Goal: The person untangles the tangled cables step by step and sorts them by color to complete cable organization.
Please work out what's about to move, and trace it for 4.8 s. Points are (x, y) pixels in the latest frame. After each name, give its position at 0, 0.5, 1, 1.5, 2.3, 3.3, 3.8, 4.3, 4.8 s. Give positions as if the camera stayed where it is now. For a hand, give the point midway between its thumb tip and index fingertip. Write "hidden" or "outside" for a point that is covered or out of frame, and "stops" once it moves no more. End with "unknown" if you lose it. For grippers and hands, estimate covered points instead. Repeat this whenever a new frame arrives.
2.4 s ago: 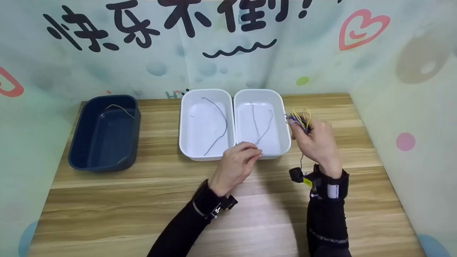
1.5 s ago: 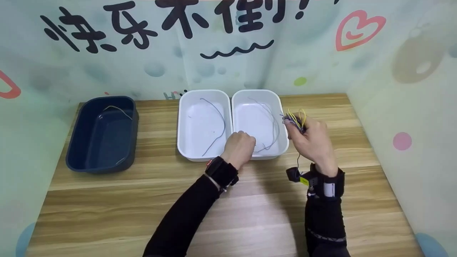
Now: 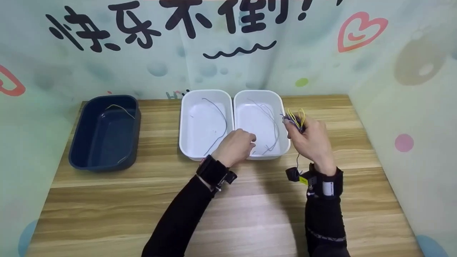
tangled bundle of colored cables: (296, 121) (287, 122) (289, 124) (285, 124) (291, 124) (279, 125) (263, 133) (254, 140) (249, 143)
blue cable: hidden hidden (276, 145) (272, 146) (273, 146) (258, 141) (240, 139) (232, 139) (228, 139)
left hand: (253, 139) (263, 135) (272, 146) (268, 150) (261, 154) (241, 145) (225, 136) (217, 132) (209, 129)
right hand: (284, 119) (277, 116) (278, 114) (273, 115) (282, 112) (268, 117) (249, 132) (244, 141) (243, 143)

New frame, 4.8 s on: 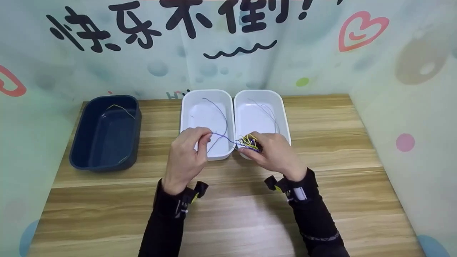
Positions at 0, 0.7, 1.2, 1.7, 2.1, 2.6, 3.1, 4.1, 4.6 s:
tangled bundle of colored cables: (250, 143) (249, 144) (248, 145) (253, 146) (264, 139) (271, 135) (274, 132) stops
blue cable: (228, 138) (224, 139) (221, 137) (212, 135) (193, 123) (180, 102) (186, 101) (208, 118) (210, 123)
left hand: (209, 129) (201, 126) (196, 124) (176, 119) (150, 115) (149, 112) (173, 113) (202, 129) (205, 134)
right hand: (243, 143) (246, 146) (247, 148) (252, 148) (261, 142) (265, 137) (268, 133) stops

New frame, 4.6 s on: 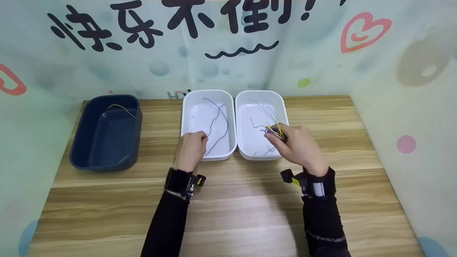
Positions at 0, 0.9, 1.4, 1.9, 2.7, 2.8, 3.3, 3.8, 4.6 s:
tangled bundle of colored cables: (274, 132) (275, 132) (266, 137) (250, 163) (242, 170) (242, 170) (242, 163) (246, 148) (247, 145)
left hand: (206, 134) (206, 128) (212, 119) (222, 134) (239, 157) (238, 158) (235, 154) (230, 142) (221, 132)
right hand: (271, 134) (271, 133) (263, 140) (245, 166) (241, 174) (240, 173) (236, 164) (240, 149) (241, 144)

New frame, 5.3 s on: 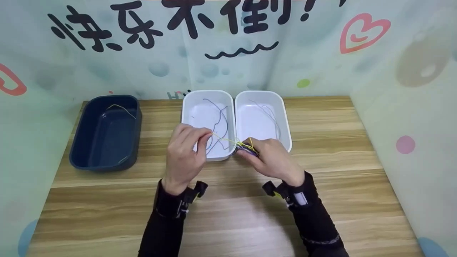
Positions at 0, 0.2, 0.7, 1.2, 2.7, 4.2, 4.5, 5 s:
tangled bundle of colored cables: (246, 148) (246, 148) (244, 150) (245, 150) (246, 152) (250, 153) (256, 153) (261, 152)
yellow cable: (228, 141) (227, 140) (225, 140) (223, 140) (219, 139) (209, 135) (201, 133) (204, 133)
left hand: (209, 128) (206, 126) (204, 124) (202, 124) (195, 120) (173, 116) (160, 114) (163, 114)
right hand: (242, 149) (241, 151) (242, 152) (240, 151) (242, 152) (248, 153) (251, 152) (256, 151)

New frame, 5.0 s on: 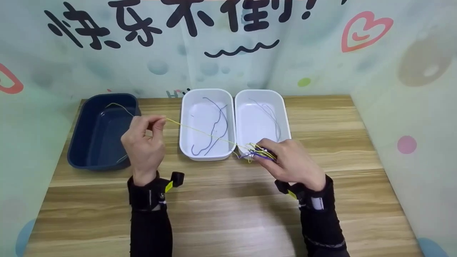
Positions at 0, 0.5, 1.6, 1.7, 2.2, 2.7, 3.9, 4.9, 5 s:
tangled bundle of colored cables: (261, 152) (282, 140) (288, 129) (288, 128) (285, 128) (282, 128) (283, 127) stops
yellow cable: (204, 133) (169, 116) (106, 113) (102, 115) (91, 125) (122, 125) (114, 131) stops
left hand: (162, 113) (128, 110) (72, 125) (65, 128) (69, 133) (105, 135) (119, 137) (172, 125) (184, 128)
right hand: (255, 151) (277, 138) (281, 125) (281, 125) (279, 124) (275, 124) stops

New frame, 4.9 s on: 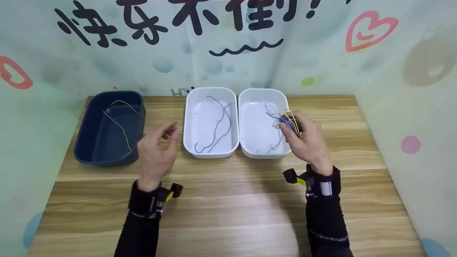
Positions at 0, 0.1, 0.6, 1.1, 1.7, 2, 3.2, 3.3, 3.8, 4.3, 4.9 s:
tangled bundle of colored cables: (288, 122) (288, 123) (263, 134) (255, 139) (254, 139) (252, 141) (251, 144) (250, 144) (254, 143) (260, 140) (270, 134)
yellow cable: hidden hidden hidden hidden (237, 142) (232, 138) (208, 132) (207, 131) (205, 128) (196, 125) (180, 122)
left hand: (176, 122) (189, 124) (241, 135) (243, 137) (235, 134) (226, 130) (182, 113) (177, 112) (174, 112) (172, 111) (152, 109)
right hand: (280, 117) (279, 119) (255, 131) (246, 136) (246, 136) (244, 138) (244, 144) (243, 143) (248, 142) (253, 139) (263, 133)

